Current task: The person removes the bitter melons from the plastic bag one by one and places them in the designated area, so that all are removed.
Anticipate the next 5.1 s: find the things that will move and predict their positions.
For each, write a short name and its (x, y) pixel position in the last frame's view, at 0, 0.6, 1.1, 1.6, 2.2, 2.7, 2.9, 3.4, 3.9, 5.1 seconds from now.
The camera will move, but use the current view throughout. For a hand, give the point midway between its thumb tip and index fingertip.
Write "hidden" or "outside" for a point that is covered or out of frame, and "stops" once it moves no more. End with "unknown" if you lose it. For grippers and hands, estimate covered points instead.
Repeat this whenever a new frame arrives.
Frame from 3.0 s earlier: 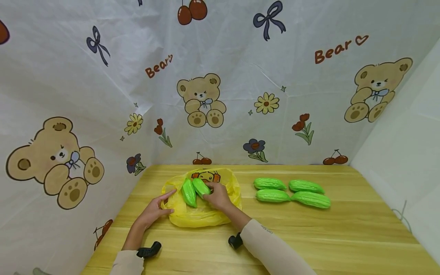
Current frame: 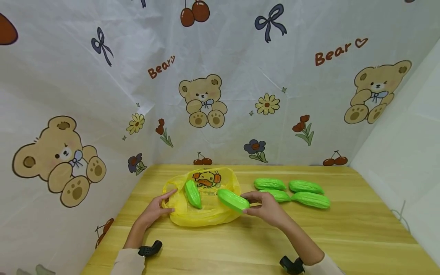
green bitter melon: (233, 201) (249, 206) (258, 209) (266, 208) (272, 209) (273, 211) stops
right hand: (245, 204) (260, 209) (270, 212) (278, 210) (285, 210) (286, 211) (287, 211) (289, 210) stops

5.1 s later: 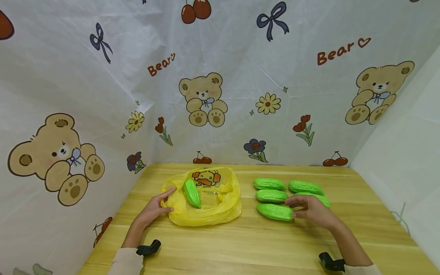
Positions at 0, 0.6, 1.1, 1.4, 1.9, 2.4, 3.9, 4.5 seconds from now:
right hand: (291, 209) (290, 204) (281, 206) (272, 210) (241, 212) (221, 200) (198, 190) (197, 193)

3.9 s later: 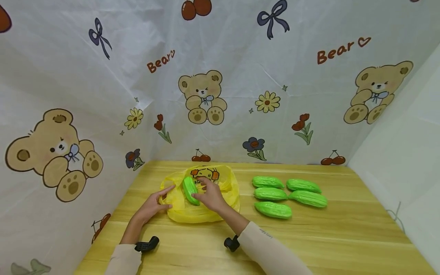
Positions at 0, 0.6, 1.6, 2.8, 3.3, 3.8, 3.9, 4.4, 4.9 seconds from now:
green bitter melon: (190, 190) (190, 190) (190, 189) (192, 190) (191, 190) (192, 187) (192, 187) (195, 189) (203, 190)
right hand: (196, 188) (196, 191) (192, 193) (195, 192) (196, 190) (197, 189) (197, 189) (201, 191) (210, 192)

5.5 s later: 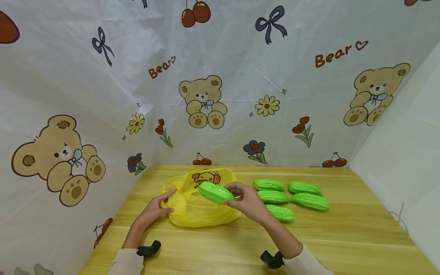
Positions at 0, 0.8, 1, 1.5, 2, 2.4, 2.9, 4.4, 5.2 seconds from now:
green bitter melon: (217, 193) (242, 196) (247, 197) (261, 198) (274, 199) (284, 200) (294, 202) (318, 211) (315, 214)
right hand: (226, 196) (254, 196) (258, 196) (273, 198) (287, 199) (298, 200) (310, 203) (335, 212) (330, 213)

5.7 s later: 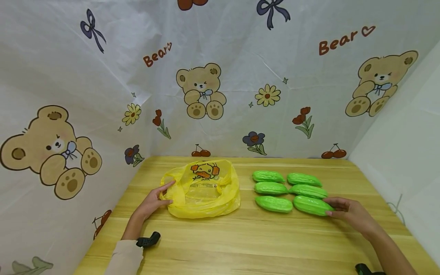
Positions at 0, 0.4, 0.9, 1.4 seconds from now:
left hand: (176, 191) (176, 191) (171, 184) (164, 178)

